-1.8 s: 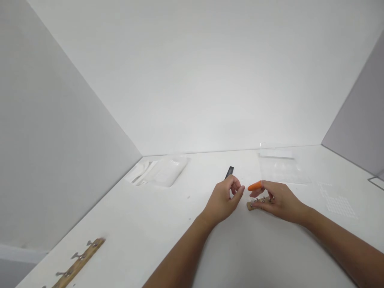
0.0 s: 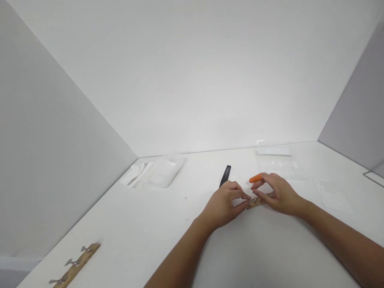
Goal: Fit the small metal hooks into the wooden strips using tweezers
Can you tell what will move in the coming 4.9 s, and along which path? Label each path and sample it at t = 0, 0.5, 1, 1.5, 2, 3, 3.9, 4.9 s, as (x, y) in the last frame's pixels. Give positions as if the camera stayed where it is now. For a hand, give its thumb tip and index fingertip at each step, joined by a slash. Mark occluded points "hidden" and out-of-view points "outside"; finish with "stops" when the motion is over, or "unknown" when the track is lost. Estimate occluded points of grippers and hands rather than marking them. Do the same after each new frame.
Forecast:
black nail file: (225, 177) (225, 177) (225, 177) (225, 177) (225, 177) (225, 177) (224, 181) (252, 184)
clear artificial nail tip: hidden hidden hidden hidden hidden (254, 191) (265, 183) (261, 178)
left hand: (248, 202)/(252, 202) (250, 205)/(250, 204) (249, 204)/(249, 207) (249, 204)/(250, 207) (252, 198)/(253, 194) (254, 193)/(256, 196) (224, 187)/(219, 189) (246, 189)/(245, 189)
right hand: (254, 191)/(252, 185) (275, 164)/(272, 162) (285, 201)/(295, 198) (290, 208)/(292, 205) (274, 181)/(281, 187) (257, 193)/(261, 200) (270, 186)/(278, 190) (265, 178)/(272, 189)

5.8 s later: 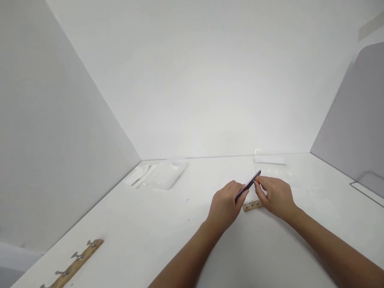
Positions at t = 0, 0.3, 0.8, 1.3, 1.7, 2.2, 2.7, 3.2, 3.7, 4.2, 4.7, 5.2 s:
black nail file: (247, 186) (247, 185) (245, 184) (244, 181) (243, 183) (243, 182) (243, 181) (243, 180) (243, 178) (231, 176) (235, 180) (235, 180)
clear artificial nail tip: (254, 181) hidden hidden hidden hidden hidden hidden hidden hidden (248, 182) (247, 186) (250, 187)
left hand: (245, 190)/(245, 193) (244, 189)/(247, 192) (245, 188)/(245, 192) (243, 186)/(243, 190) (243, 186)/(243, 190) (243, 185)/(244, 188) (243, 185)/(243, 187) (244, 184)/(244, 184) (242, 182)/(245, 182) (228, 180)/(230, 175) (245, 183)/(250, 187) (249, 184)/(252, 185)
right hand: (257, 182)/(262, 191) (255, 184)/(261, 194) (255, 181)/(261, 191) (251, 180)/(258, 189) (250, 180)/(258, 189) (249, 180)/(257, 190) (248, 179)/(257, 189) (247, 181)/(254, 191) (247, 181)/(253, 190) (251, 181)/(256, 192) (253, 184)/(256, 192) (252, 185)/(263, 196)

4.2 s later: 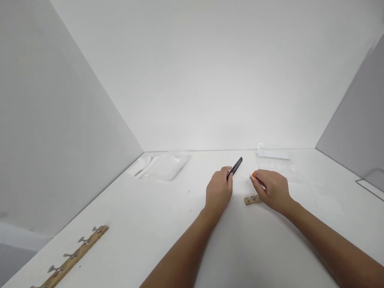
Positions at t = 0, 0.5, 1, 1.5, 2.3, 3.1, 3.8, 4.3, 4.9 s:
clear artificial nail tip: (251, 177) (250, 180) (253, 181) (254, 184) (257, 187) (254, 183) stops
left hand: (230, 174)/(232, 169) (249, 178)/(253, 182) (252, 179)/(256, 179) (255, 183)/(253, 184) (259, 186)/(253, 189) (255, 183)/(251, 186) stops
right hand: (255, 176)/(259, 187) (256, 179)/(260, 187) (256, 179)/(267, 190) (252, 190)/(253, 180) (254, 188)/(254, 185) (253, 187)/(250, 181) (254, 185)/(252, 184) stops

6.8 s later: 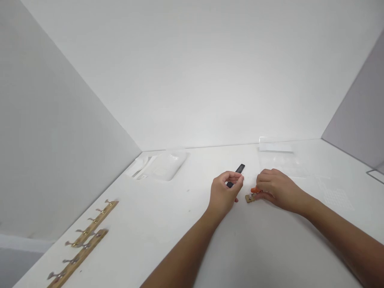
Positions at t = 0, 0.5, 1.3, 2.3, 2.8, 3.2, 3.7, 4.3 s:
clear artificial nail tip: (242, 177) (243, 177) (243, 178) (246, 179) (249, 181) (256, 185) (258, 188) (259, 188)
left hand: (244, 177)/(243, 179) (246, 178)/(244, 179) (245, 178)/(243, 179) (247, 180)/(246, 181) (253, 180)/(249, 181) (260, 185)/(254, 185) (261, 187)/(250, 183) (261, 187)/(248, 180)
right hand: (252, 193)/(259, 197) (251, 194)/(258, 196) (256, 195)/(255, 189) (257, 193)/(259, 194) (257, 194)/(254, 167) (256, 192)/(255, 167) (257, 194)/(260, 174) (259, 195)/(260, 170)

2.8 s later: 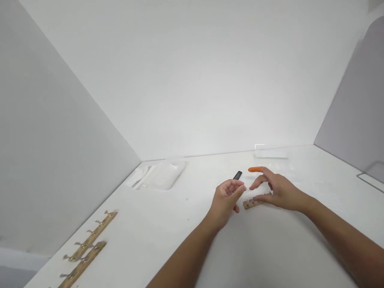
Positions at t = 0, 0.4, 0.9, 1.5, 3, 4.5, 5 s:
clear artificial nail tip: (245, 187) (251, 191) (253, 193) (254, 193) (254, 193) hidden hidden
left hand: (248, 186)/(245, 187) (254, 190)/(249, 190) (256, 191)/(245, 189) (255, 191)/(244, 186) (249, 199)/(251, 198) (247, 197)/(251, 191) (245, 196)/(249, 189)
right hand: (252, 199)/(250, 173) (251, 197)/(250, 173) (252, 198)/(255, 179) (254, 199)/(254, 176) (257, 201)/(257, 191) (256, 199)/(261, 198) (260, 197)/(263, 199)

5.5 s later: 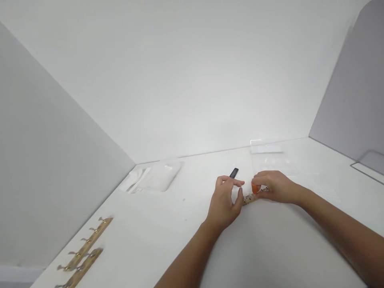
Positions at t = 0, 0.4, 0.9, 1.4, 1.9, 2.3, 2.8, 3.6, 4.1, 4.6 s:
clear artificial nail tip: hidden hidden hidden hidden (265, 199) (263, 201) (259, 195) (246, 182) (225, 168) (233, 169)
left hand: (239, 190)/(242, 187) (238, 190)/(240, 187) (240, 192)/(243, 189) (242, 193)/(245, 190) (262, 203)/(266, 201) (264, 203)/(263, 205) (259, 195)/(256, 200) (247, 183)/(245, 182) (223, 171)/(226, 169) (224, 185)/(225, 186)
right hand: (256, 194)/(259, 195) (256, 203)/(253, 188) (278, 207)/(279, 197) (274, 201)/(275, 202) (264, 201)/(259, 185) (264, 202)/(263, 194) (268, 204)/(267, 200) (246, 187)/(245, 184) (227, 164)/(230, 169) (234, 166)/(239, 172)

